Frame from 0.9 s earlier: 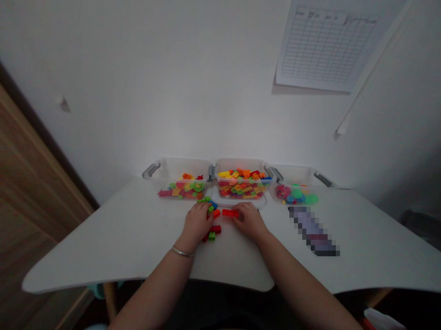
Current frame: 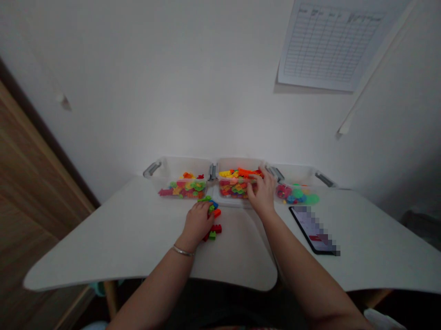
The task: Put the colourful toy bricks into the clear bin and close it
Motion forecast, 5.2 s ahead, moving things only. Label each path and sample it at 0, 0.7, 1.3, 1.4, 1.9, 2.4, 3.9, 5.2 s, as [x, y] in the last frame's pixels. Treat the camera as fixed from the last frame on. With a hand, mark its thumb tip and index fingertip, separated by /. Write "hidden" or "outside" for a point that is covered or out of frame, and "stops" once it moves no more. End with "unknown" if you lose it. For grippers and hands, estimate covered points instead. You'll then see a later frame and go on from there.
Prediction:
short orange brick: [217, 213] [217, 213] [220, 214] [221, 215] [224, 219] [233, 200] [254, 173] [254, 173]
left hand: [211, 213]/[213, 204] [211, 212]/[213, 204] [213, 213]/[214, 204] [214, 214]/[214, 204] [211, 213]/[214, 204] [211, 213]/[213, 204] [200, 197]/[208, 195] [211, 205]/[213, 199]
right hand: [249, 183]/[249, 175] [239, 200]/[233, 192] [228, 222]/[219, 208] [228, 222]/[218, 210] [229, 218]/[227, 217] [237, 204]/[237, 207] [225, 218]/[228, 199] [231, 221]/[227, 204]

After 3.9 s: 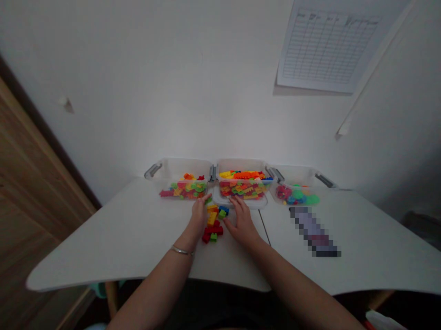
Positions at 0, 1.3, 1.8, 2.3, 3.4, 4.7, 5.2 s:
long red brick: [216, 230] [216, 230] [216, 230] [216, 232] [223, 227] [260, 172] [260, 172]
lime green brick: [222, 214] [222, 214] [228, 216] hidden hidden [232, 218] [235, 217]
left hand: [200, 199]/[209, 196] [211, 207]/[213, 200] [207, 203]/[212, 202] [208, 204]/[216, 203] [211, 210]/[213, 205] stops
right hand: [225, 219]/[228, 200] [231, 222]/[228, 206] [228, 225]/[225, 210] [220, 244]/[214, 227] [230, 223]/[228, 224] [243, 205]/[240, 194] [237, 220]/[232, 213]

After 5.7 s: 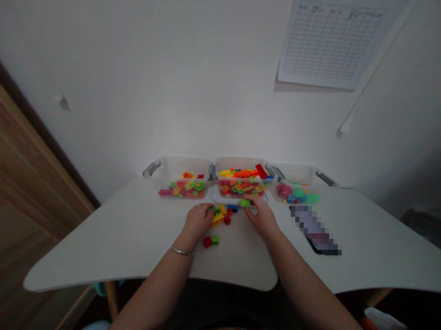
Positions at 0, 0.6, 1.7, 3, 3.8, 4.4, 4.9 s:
lime green brick: [244, 204] [253, 167] stops
blue brick: [232, 208] [232, 208] [236, 208] [250, 172] [238, 173] stops
right hand: [246, 207]/[244, 199] [248, 182]/[247, 172] [241, 213]/[236, 209] [254, 177]/[255, 179] [245, 187]/[242, 177] [236, 215]/[226, 211] [237, 215]/[232, 213]

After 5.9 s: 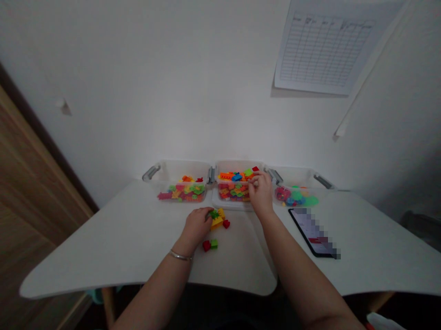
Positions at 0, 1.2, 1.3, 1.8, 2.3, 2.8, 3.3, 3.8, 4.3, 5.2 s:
small red brick: [226, 224] [228, 222] [230, 221] [237, 207] [246, 179] [240, 178] stops
yellow brick: [221, 213] [221, 213] [221, 213] [221, 213] [221, 213] [221, 213] [221, 213] [223, 213] [230, 215] [247, 184]
right hand: [252, 182]/[250, 183] [230, 227]/[226, 223] [231, 226]/[227, 222] [238, 211]/[238, 208] [246, 183]/[247, 183] [241, 190]/[238, 181] [234, 207]/[227, 202] [230, 220]/[222, 214] [230, 220]/[228, 211] [253, 192]/[245, 187]

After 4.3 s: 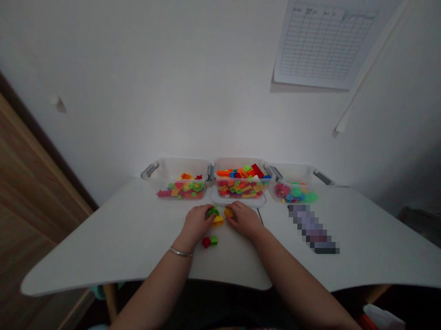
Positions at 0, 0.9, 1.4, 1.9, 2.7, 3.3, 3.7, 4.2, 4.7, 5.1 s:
yellow brick: [229, 213] [245, 181] [245, 172] [240, 173] stops
small lime green brick: [214, 209] [214, 209] [214, 209] [214, 209] [214, 209] [227, 212] [233, 213] [251, 186] [248, 176] [248, 175]
left hand: [212, 215]/[213, 207] [212, 215]/[213, 207] [212, 215]/[213, 208] [212, 215]/[214, 208] [216, 217]/[217, 207] [219, 222]/[219, 207] [216, 216]/[213, 207] [211, 215]/[212, 209] [212, 216]/[212, 210] [209, 212]/[212, 208]
right hand: [228, 217]/[226, 208] [251, 189]/[243, 185] [249, 187]/[241, 179] [244, 193]/[239, 182] [233, 218]/[221, 206] [230, 217]/[224, 211] [234, 216]/[228, 212] [251, 190]/[252, 186] [251, 181]/[248, 179] [239, 202]/[233, 200]

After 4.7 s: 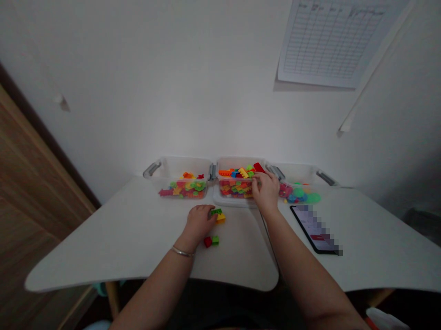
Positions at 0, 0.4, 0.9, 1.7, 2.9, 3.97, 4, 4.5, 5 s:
long yellow brick: [220, 216] [220, 216] [219, 217] [232, 216] [255, 170] stops
green brick: [216, 212] [218, 211] [218, 211] [218, 212] [218, 212] [219, 213] [219, 213] [224, 217] [231, 206]
right hand: [255, 180]/[252, 177] [242, 201]/[236, 199] [229, 222]/[221, 217] [239, 214]/[234, 212] [259, 178]/[260, 176] [231, 222]/[225, 208] [231, 222]/[225, 208] [229, 221]/[223, 216] [238, 212]/[233, 202]

